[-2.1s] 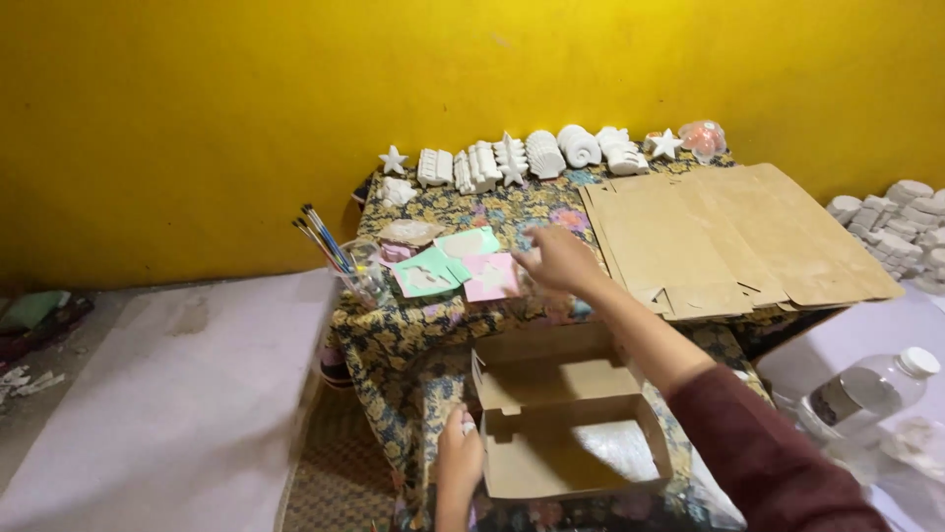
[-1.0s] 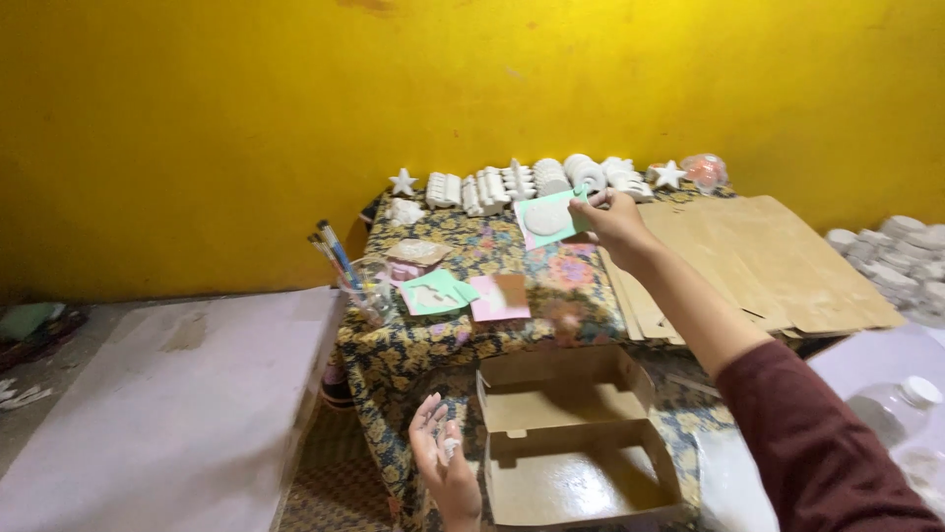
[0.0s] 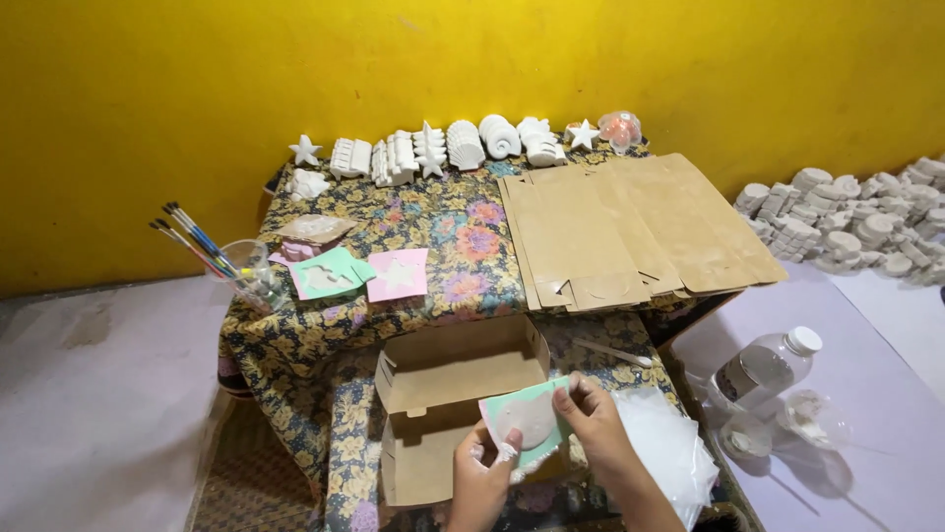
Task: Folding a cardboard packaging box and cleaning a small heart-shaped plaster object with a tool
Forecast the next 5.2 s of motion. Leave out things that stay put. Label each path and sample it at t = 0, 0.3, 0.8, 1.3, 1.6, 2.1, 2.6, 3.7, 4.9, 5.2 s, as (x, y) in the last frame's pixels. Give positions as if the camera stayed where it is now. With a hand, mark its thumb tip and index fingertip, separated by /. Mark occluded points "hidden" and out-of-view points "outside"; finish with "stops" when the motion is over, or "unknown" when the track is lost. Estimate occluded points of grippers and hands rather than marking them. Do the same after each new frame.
green silicone snail-shell mold: (526, 421) (607, 387) (557, 413) (591, 427) (596, 407) (586, 407) (589, 392) (636, 385) (653, 390) (649, 400)
round plaster snail-shell cast: (524, 423) (607, 385) (557, 413) (595, 427) (591, 408) (589, 422) (561, 414) (568, 423) (598, 445) (582, 437)
left hand: (518, 429)/(514, 419) (537, 498)/(534, 447) (508, 498)/(513, 498) (580, 422)/(575, 415) (597, 420)/(578, 404) (591, 431)/(581, 412) (589, 417)/(586, 419) (567, 418)/(579, 396) (614, 445)/(610, 428) (598, 438)/(593, 418)
right hand: (556, 390)/(565, 406) (633, 358)/(622, 363) (583, 378)/(577, 391) (618, 392)/(621, 413) (623, 383)/(627, 405) (597, 393)/(602, 397) (595, 403)/(599, 415) (643, 399)/(621, 356) (624, 417)/(620, 386) (620, 396)/(617, 377)

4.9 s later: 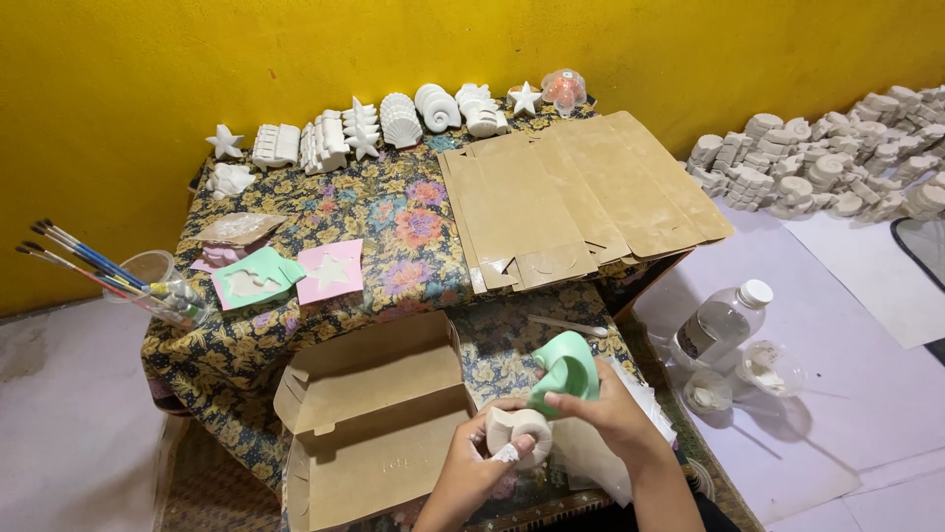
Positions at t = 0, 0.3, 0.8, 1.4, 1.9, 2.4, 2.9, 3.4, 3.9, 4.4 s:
green silicone snail-shell mold: (564, 375) (561, 386) (554, 385) (568, 308) (429, 217) (257, 246) stops
round plaster snail-shell cast: (518, 436) (504, 429) (498, 423) (535, 403) (549, 409) (563, 415) (493, 396) (497, 435) (481, 446) (494, 458)
small flat wooden stick: (567, 324) (567, 324) (567, 324) (567, 324) (567, 324) (567, 324) (567, 324) (569, 339) (541, 415) (580, 415)
left hand: (533, 435)/(533, 415) (518, 428)/(518, 405) (509, 420)/(507, 398) (548, 409)/(540, 384) (628, 438)/(612, 415) (571, 440)/(558, 409) (476, 420)/(468, 394) (462, 417)/(513, 397) (448, 416)/(510, 417) (466, 421)/(501, 442)
right hand: (545, 403)/(546, 369) (543, 381)/(541, 360) (536, 378)/(563, 346) (599, 313)/(589, 306) (444, 224)/(444, 223) (487, 320)/(479, 311) (498, 407)/(503, 391) (579, 341)/(586, 330) (545, 417)/(540, 424) (581, 410)/(545, 413)

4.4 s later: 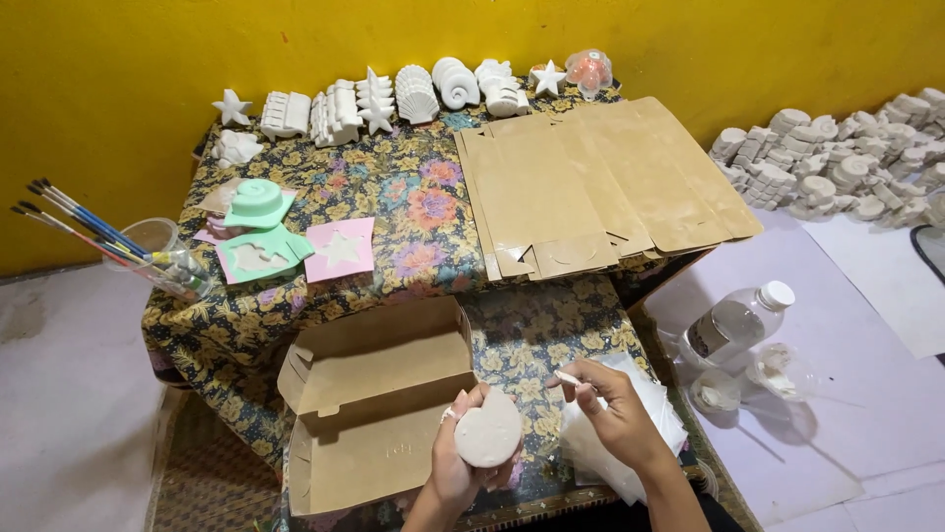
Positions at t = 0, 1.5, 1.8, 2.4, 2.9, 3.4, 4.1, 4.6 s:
round plaster snail-shell cast: (489, 430) (505, 446) (511, 448) (516, 452) (520, 453) (532, 416) (491, 386) (497, 391)
small flat wooden stick: (580, 387) (550, 411) (556, 415) (550, 389) (568, 408) (564, 359) (538, 408) (541, 396)
left hand: (463, 392)/(496, 415) (491, 397)/(552, 421) (500, 401)/(559, 425) (503, 407)/(554, 435) (508, 405)/(559, 402) (508, 406)/(535, 381) (481, 401)/(490, 367) (476, 404)/(500, 367)
right hand: (580, 385)/(543, 388) (542, 412)/(545, 419) (548, 414)/(545, 418) (545, 387)/(537, 392) (541, 423)/(529, 418) (573, 365)/(549, 347) (539, 414)/(539, 415) (542, 400)/(543, 406)

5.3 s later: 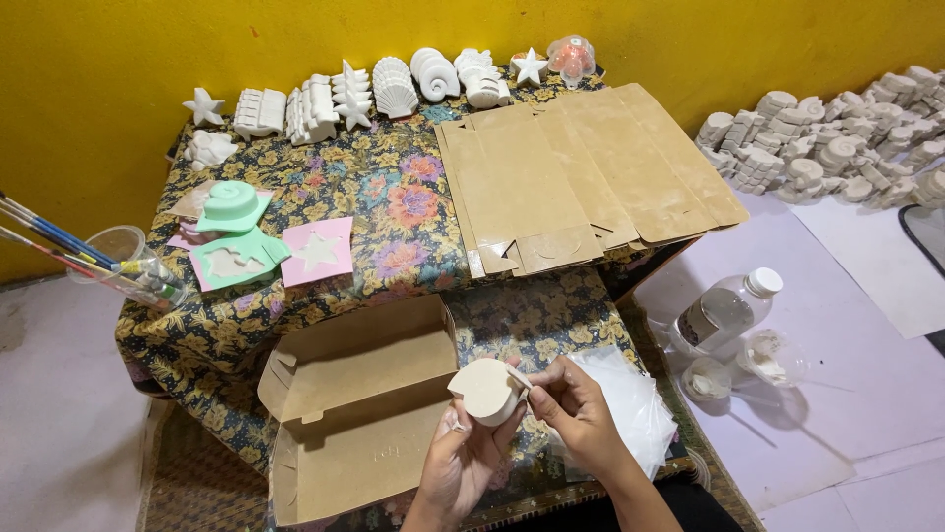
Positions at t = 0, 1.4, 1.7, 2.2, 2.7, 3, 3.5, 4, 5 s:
round plaster snail-shell cast: (486, 390) (501, 401) (503, 402) (508, 407) (513, 414) (517, 420) (517, 420) (525, 429) (526, 424)
small flat wooden stick: (530, 387) (537, 407) (537, 407) (542, 417) (549, 405) (550, 404) (552, 416) (561, 378) (555, 402)
left hand: (467, 402)/(487, 365) (488, 403)/(492, 375) (490, 403)/(496, 375) (495, 404)/(503, 376) (502, 411)/(513, 377) (507, 417)/(521, 381) (508, 417)/(520, 381) (517, 423)/(528, 390) (514, 421)/(518, 387)
right hand: (534, 391)/(533, 393) (529, 408)/(546, 417) (531, 409)/(550, 416) (534, 420)/(568, 420) (541, 405)/(551, 412) (541, 404)/(555, 409) (543, 417)/(562, 420) (540, 400)/(548, 378) (536, 453)/(550, 403)

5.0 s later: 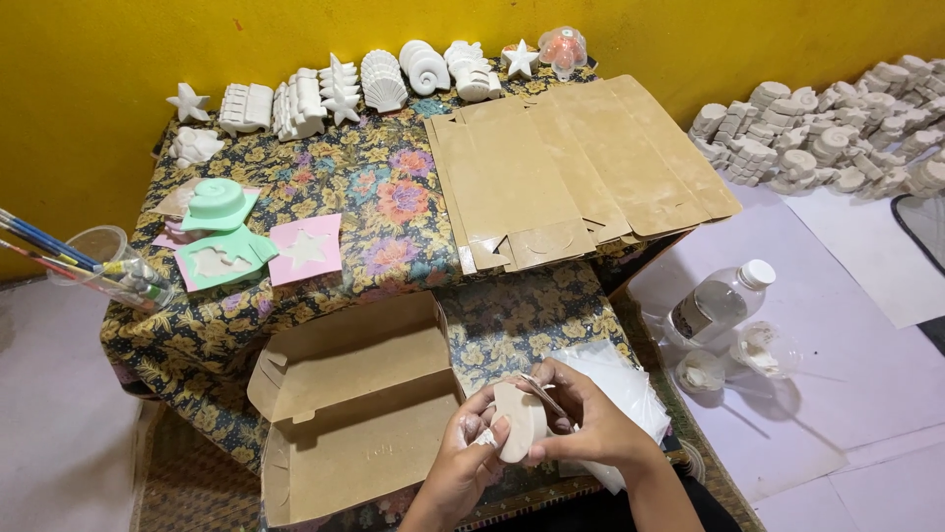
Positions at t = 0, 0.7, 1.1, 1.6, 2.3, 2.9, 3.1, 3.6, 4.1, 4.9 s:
round plaster snail-shell cast: (518, 421) (507, 411) (505, 413) (496, 405) (478, 398) (477, 396) (475, 394) (479, 396) (480, 397) (485, 405)
small flat wooden stick: (548, 399) (570, 366) (562, 394) (553, 384) (515, 393) (516, 392) (513, 396) (520, 389) (516, 390) (518, 401)
left hand: (507, 419)/(511, 384) (507, 419)/(488, 381) (506, 431)/(494, 397) (504, 432)/(491, 393) (490, 412)/(467, 384) (474, 421)/(467, 380) (474, 412)/(465, 379) (479, 421)/(467, 378) (486, 415)/(469, 379) (476, 396)/(492, 379)
right hand: (528, 451)/(543, 400) (554, 359)/(527, 372) (521, 413)/(514, 390) (531, 398)/(534, 346) (514, 399)/(531, 406) (515, 397)/(532, 408) (510, 400)/(525, 411) (515, 392)/(520, 401) (514, 392)/(523, 406) (514, 409)/(511, 398)

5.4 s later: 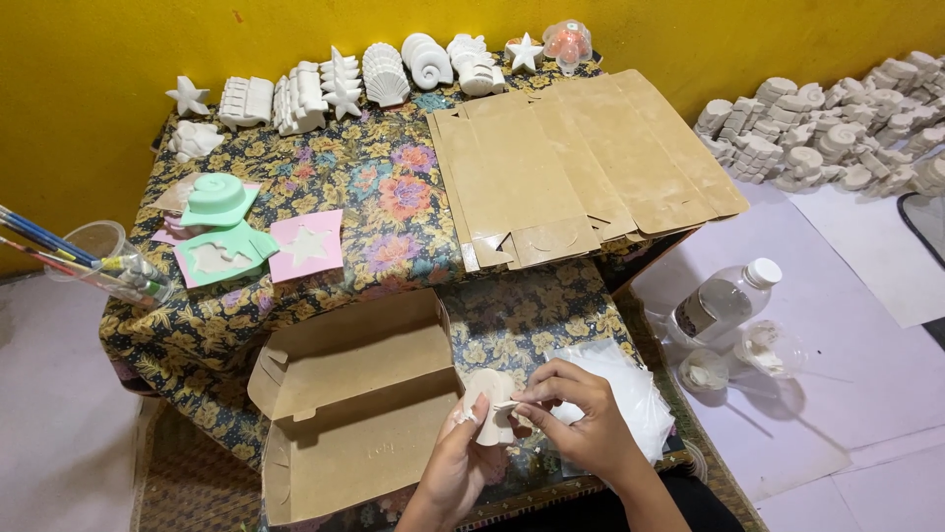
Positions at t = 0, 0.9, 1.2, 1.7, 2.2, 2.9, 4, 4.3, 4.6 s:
round plaster snail-shell cast: (490, 405) (498, 419) (500, 426) (505, 433) (514, 449) (484, 401) (491, 402) stops
small flat wooden stick: (520, 403) (538, 388) (539, 389) (540, 392) (523, 403) (541, 420) (526, 399) (524, 403) (524, 408)
left hand: (484, 397)/(501, 377) (494, 402)/(513, 388) (500, 409)/(519, 395) (504, 420)/(522, 404) (515, 445)/(529, 436) (490, 420)/(474, 375) (484, 396)/(498, 384) stops
right hand: (517, 407)/(516, 402) (526, 392)/(523, 386) (528, 391)/(523, 388) (525, 395)/(520, 390) (517, 405)/(518, 401) (507, 419)/(496, 378) (517, 404)/(520, 400) (517, 406)/(518, 403) (517, 413)/(517, 405)

